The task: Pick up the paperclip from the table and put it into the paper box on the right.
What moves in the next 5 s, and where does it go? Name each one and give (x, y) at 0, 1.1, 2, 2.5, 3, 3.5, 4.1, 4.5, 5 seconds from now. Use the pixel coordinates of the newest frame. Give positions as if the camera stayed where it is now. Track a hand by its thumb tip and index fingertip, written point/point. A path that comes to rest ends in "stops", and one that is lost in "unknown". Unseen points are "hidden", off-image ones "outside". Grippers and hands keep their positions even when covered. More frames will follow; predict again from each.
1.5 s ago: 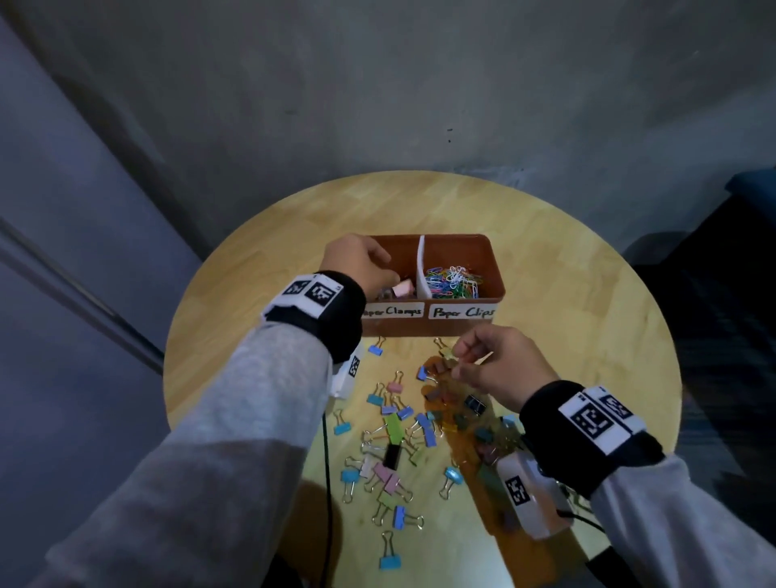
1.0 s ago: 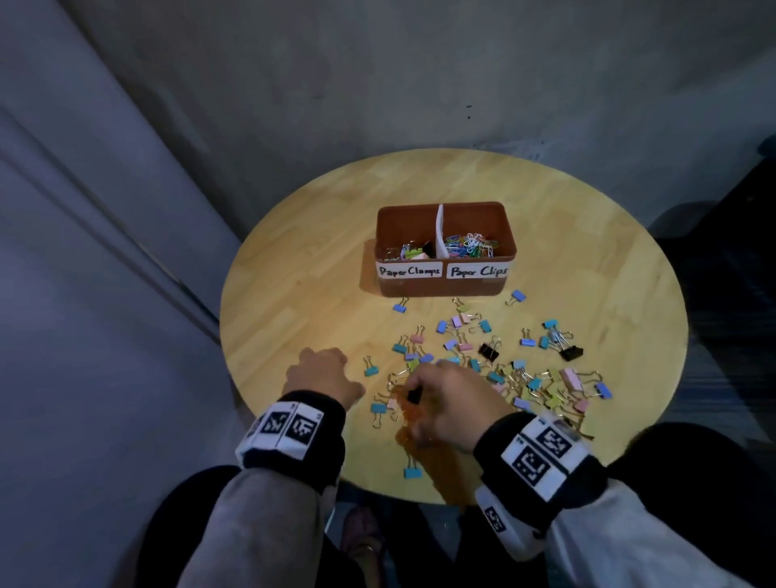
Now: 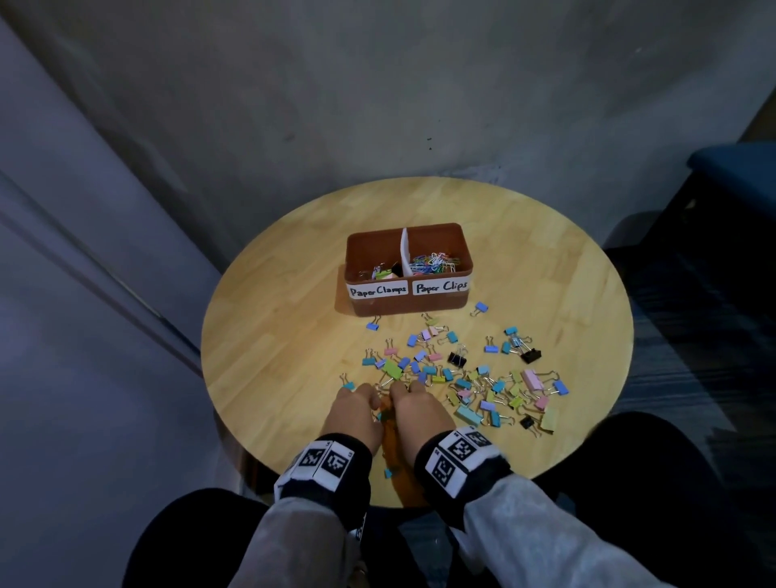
small teal binder clip: (388, 474) (388, 474) hidden hidden hidden (335, 399) hidden hidden hidden
bunch of pink and blue binder clips: hidden hidden hidden hidden hidden (463, 380) (456, 373) (451, 369) (445, 362)
left hand: (375, 420)/(380, 402) (358, 411)/(374, 415) (383, 434)/(374, 442) (376, 396)/(385, 409) (405, 426)/(385, 418) (332, 367)/(347, 386) (371, 463)/(343, 457) (371, 451)/(351, 460) (359, 368)/(364, 378)
right hand: (400, 413)/(394, 391) (470, 379)/(448, 374) (476, 432)/(476, 430) (423, 394)/(441, 406) (434, 413)/(426, 401) (441, 356)/(437, 366) (401, 399)/(422, 395) (406, 381)/(420, 390) (432, 331)/(425, 354)

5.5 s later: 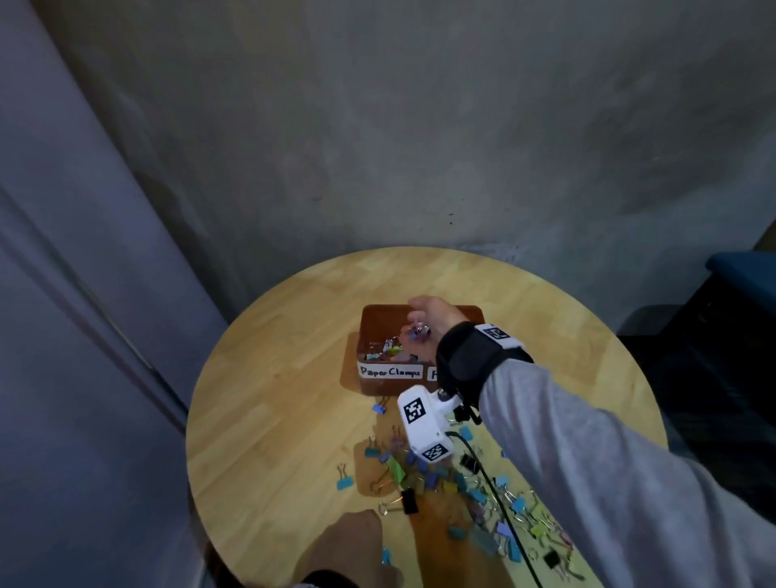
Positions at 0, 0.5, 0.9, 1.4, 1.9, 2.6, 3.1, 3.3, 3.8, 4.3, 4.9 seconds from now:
small teal binder clip: (386, 556) (371, 486) hidden hidden hidden hidden hidden hidden hidden hidden hidden
bunch of blue binder clips: hidden hidden hidden hidden hidden (432, 491) (403, 486) (405, 479) (408, 462) (411, 446) hidden
black binder clip: (469, 463) (469, 463) (469, 463) (469, 463) (469, 462) (477, 449) (481, 455) stops
left hand: (403, 556)/(378, 534) (381, 476)/(388, 495) (377, 310)/(383, 333) (414, 374)/(427, 375) (448, 495)/(454, 463) (430, 477)/(432, 467) (414, 449)/(426, 466) (443, 479)/(445, 492) (452, 501)/(438, 493) (418, 418)/(419, 438) (393, 352)/(395, 369)
right hand: (408, 307)/(403, 320) (449, 376)/(438, 373) (507, 465)/(496, 455) (515, 514)/(497, 485) (477, 494)/(455, 460) (467, 483)/(457, 466) (466, 484)/(455, 467) (479, 469)/(478, 468) (505, 471)/(495, 455) (476, 473)/(475, 455) (474, 486)/(468, 459)

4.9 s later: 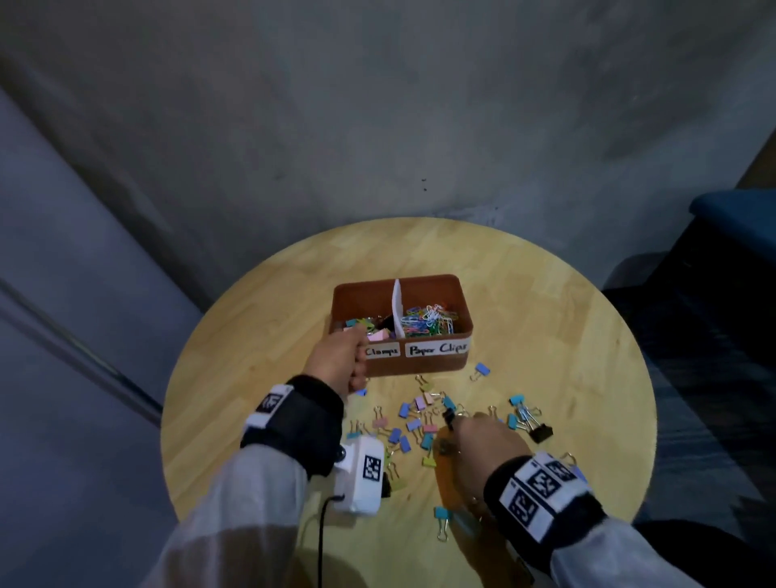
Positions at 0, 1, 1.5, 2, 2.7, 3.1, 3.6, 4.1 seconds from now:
black binder clip: (449, 417) (449, 417) (449, 417) (449, 417) hidden hidden (456, 418) (411, 351)
left hand: (364, 332)/(367, 350) (339, 411)/(371, 378) (367, 429)/(367, 425) (339, 414)/(350, 426) (346, 467)/(315, 465) (351, 481)/(318, 476) (309, 523)/(286, 514) (334, 390)/(330, 401)
right hand: (460, 460)/(453, 432) (391, 307)/(377, 299) (444, 430)/(419, 406) (447, 421)/(440, 413) (468, 438)/(452, 429) (474, 447)/(471, 435) (464, 395)/(444, 404) (405, 325)/(405, 344)

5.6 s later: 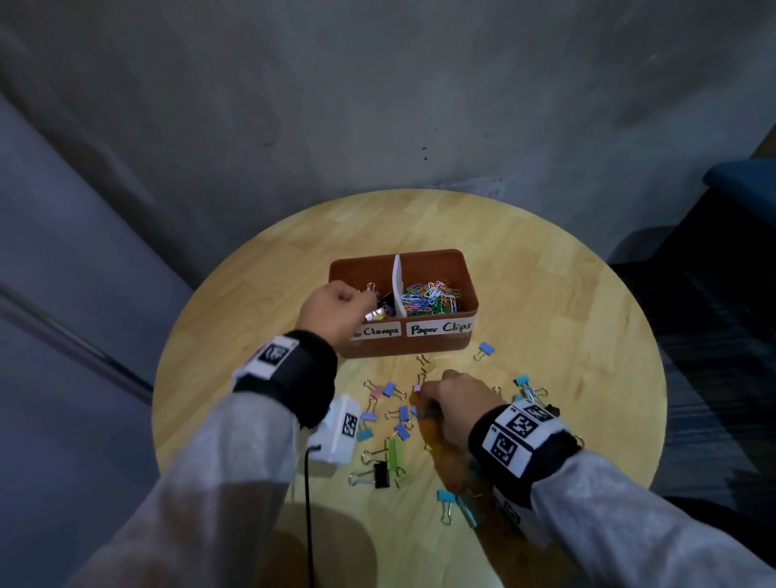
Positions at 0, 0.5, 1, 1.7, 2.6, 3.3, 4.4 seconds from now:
large green binder clip: (394, 453) (394, 453) (387, 430) (367, 317) hidden hidden hidden
left hand: (373, 291)/(366, 302) (368, 346)/(382, 339) (392, 437)/(385, 416) (357, 281)/(359, 282) (383, 465)/(372, 450) (339, 311)/(355, 284) (440, 517)/(427, 501)
right hand: (440, 415)/(419, 404) (443, 417)/(424, 392) (437, 436)/(418, 415) (431, 422)/(416, 410) (430, 424)/(417, 422) (453, 406)/(435, 389) (587, 517)/(553, 484)

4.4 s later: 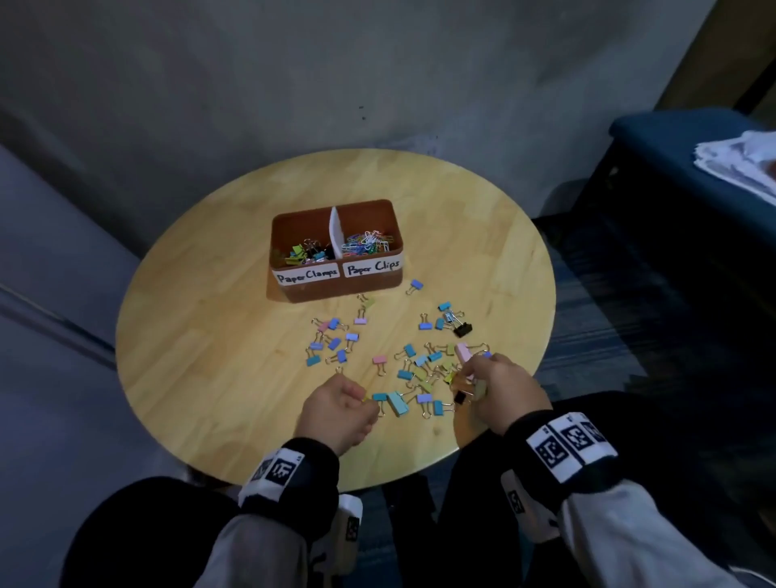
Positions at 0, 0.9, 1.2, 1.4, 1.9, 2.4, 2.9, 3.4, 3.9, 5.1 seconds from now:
large mint binder clip: (396, 404) (396, 393) (377, 372) (363, 356) (375, 355) (344, 333) (280, 252) (297, 255) stops
large pink binder clip: (463, 353) hidden hidden hidden (446, 363) (377, 327) (282, 237) (302, 242) stops
left hand: (372, 407)/(363, 399) (401, 397)/(385, 377) (343, 343)/(349, 364) (351, 346)/(382, 360) (374, 335)/(387, 341) (349, 308)/(358, 314) (272, 225)/(286, 232) (277, 270)/(289, 268) (424, 412)/(403, 390) (364, 366)/(379, 372)
right hand: (483, 395)/(461, 376) (439, 359)/(446, 356) (435, 335)/(436, 334) (460, 333)/(448, 322) (456, 362)/(460, 346) (401, 307)/(393, 316) (316, 223)/(312, 220) (430, 313)/(427, 306) (476, 369)/(459, 352) (447, 368)/(451, 378)

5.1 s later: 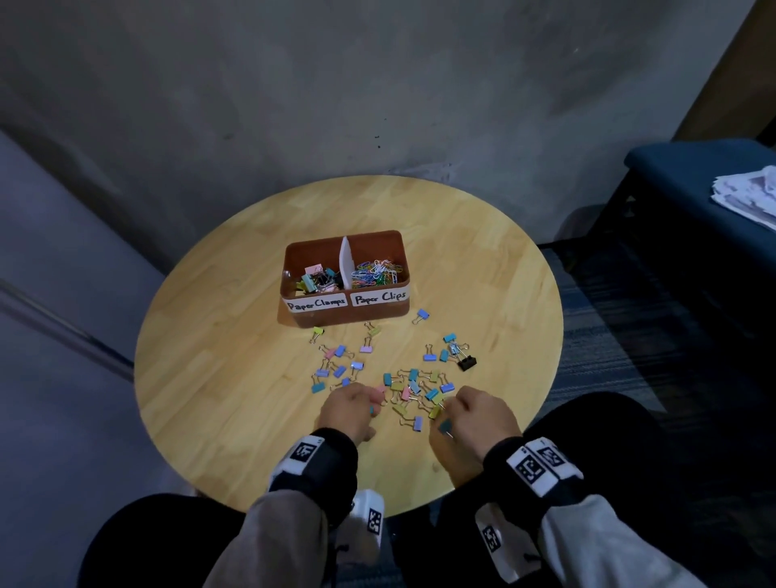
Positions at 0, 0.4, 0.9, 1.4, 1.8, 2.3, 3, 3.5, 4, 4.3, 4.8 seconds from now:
bunch of teal and blue binder clips: hidden hidden hidden (347, 395) (320, 398) (305, 362) (286, 314) (296, 277) hidden hidden hidden
bunch of blue and teal binder clips: (446, 427) hidden hidden hidden hidden (446, 378) (370, 286) (322, 265) hidden hidden hidden
black binder clip: (467, 363) (467, 363) (467, 363) (467, 363) (467, 363) (467, 363) (467, 363) (467, 363) (467, 363) (456, 351) (472, 335)
left hand: (367, 396)/(382, 404) (412, 415)/(400, 411) (391, 414)/(387, 405) (349, 370)/(351, 372) (322, 370)/(324, 383) (332, 384)/(311, 377) (283, 310)/(287, 322) (288, 251)/(299, 259) (318, 282)/(327, 275) (324, 350)/(318, 334) (335, 349)/(337, 353)
right hand: (449, 404)/(453, 414) (448, 399)/(456, 407) (454, 369)/(452, 381) (423, 397)/(446, 386) (448, 377)/(446, 379) (439, 355)/(427, 365) (354, 274)/(352, 284) (329, 259)/(326, 252) (466, 337)/(462, 324) (448, 354)/(455, 346) (470, 348)/(454, 351)

